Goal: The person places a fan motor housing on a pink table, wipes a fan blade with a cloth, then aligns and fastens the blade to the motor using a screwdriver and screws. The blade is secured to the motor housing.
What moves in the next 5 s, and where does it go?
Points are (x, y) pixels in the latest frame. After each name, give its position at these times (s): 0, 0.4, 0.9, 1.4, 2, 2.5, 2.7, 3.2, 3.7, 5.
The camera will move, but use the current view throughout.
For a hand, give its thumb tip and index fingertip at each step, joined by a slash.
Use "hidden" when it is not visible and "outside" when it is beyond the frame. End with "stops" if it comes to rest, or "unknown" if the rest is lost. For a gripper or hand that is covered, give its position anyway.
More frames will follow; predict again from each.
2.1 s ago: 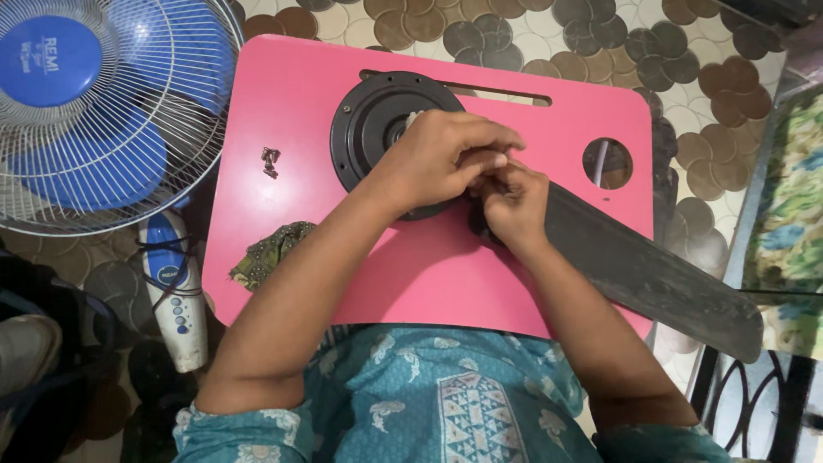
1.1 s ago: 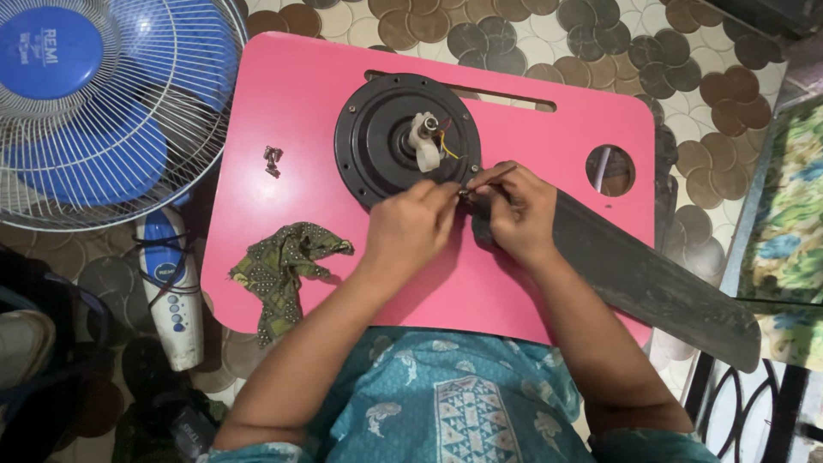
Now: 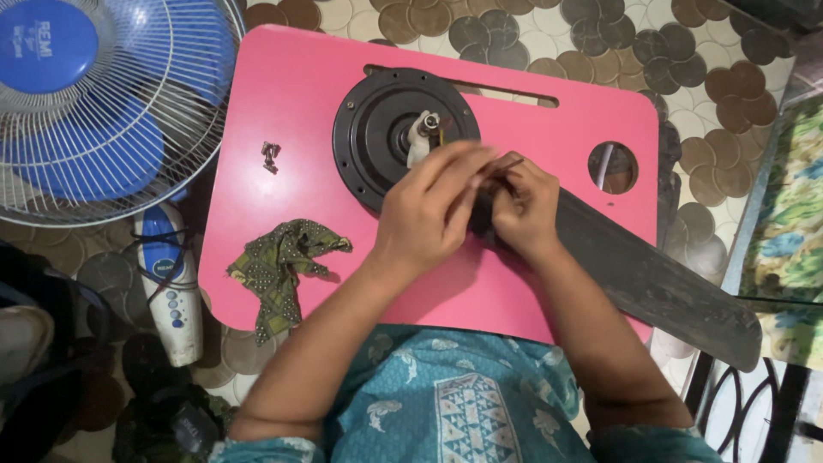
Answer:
long black fan blade: (620, 269) (620, 269) (620, 269) (620, 269) (620, 269) (620, 269) (620, 269) (620, 269) (620, 269) (632, 165)
thin screwdriver: (498, 170) (498, 176) hidden hidden hidden hidden hidden hidden hidden (503, 136)
left hand: (471, 182)/(486, 148) (499, 165)/(506, 154) (504, 171)/(506, 155) (503, 177)/(512, 164) (513, 166)/(503, 155) (507, 171)/(507, 158) (508, 169)/(501, 158) (508, 169)/(488, 158) (506, 168)/(495, 156) (429, 124)/(432, 92)
right hand: (500, 183)/(486, 171) (490, 191)/(484, 169) (499, 186)/(486, 166) (505, 189)/(488, 163) (490, 176)/(491, 168) (506, 188)/(491, 165) (500, 184)/(490, 166) (493, 180)/(486, 173) (492, 172)/(486, 164) (502, 140)/(498, 140)

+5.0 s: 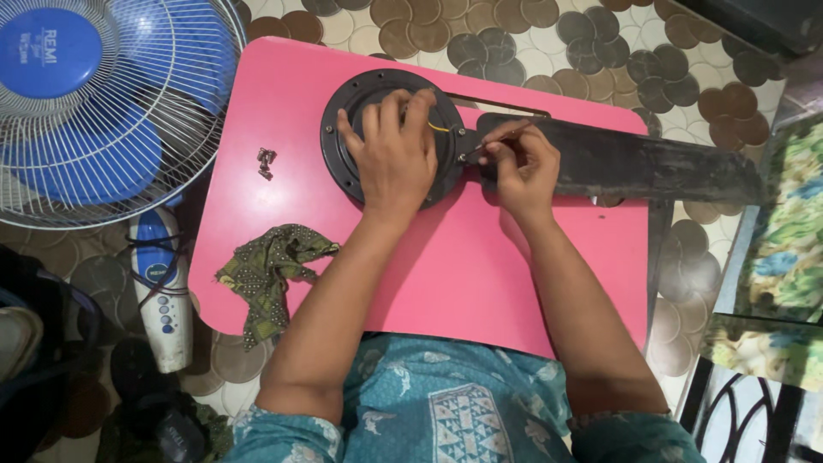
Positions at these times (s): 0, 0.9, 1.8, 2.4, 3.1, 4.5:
thin screwdriver: (496, 139) (502, 140) hidden hidden hidden (551, 129)
left hand: (424, 125)/(427, 95) (496, 122)/(500, 115) (502, 131)/(501, 116) (507, 129)/(495, 116) (502, 125)/(493, 114) (467, 152)/(458, 141)
right hand: (495, 143)/(492, 143) (489, 144)/(484, 133) (495, 147)/(483, 131) (496, 137)/(494, 141) (496, 154)/(486, 132) (531, 135)/(530, 132)

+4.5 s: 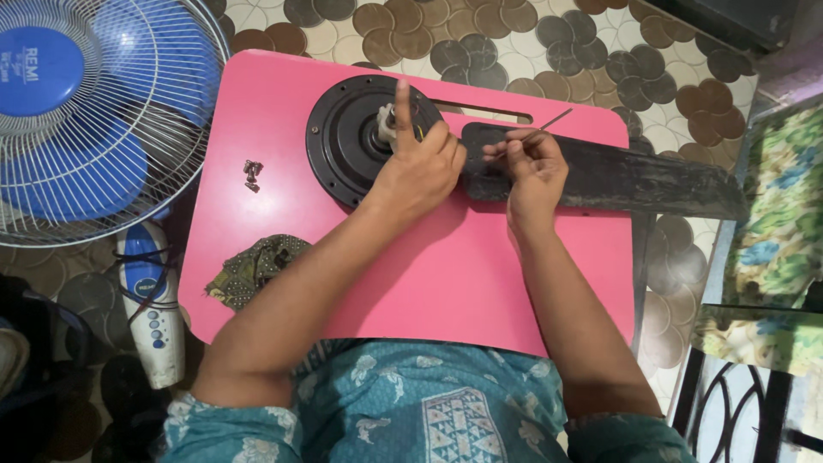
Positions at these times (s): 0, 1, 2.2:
thin screwdriver: (531, 134) (324, 203) (298, 179)
left hand: (452, 158)/(442, 147) (284, 164)/(285, 154) (174, 189)/(171, 173)
right hand: (513, 140)/(511, 137) (339, 227)/(326, 206) (312, 198)/(293, 173)

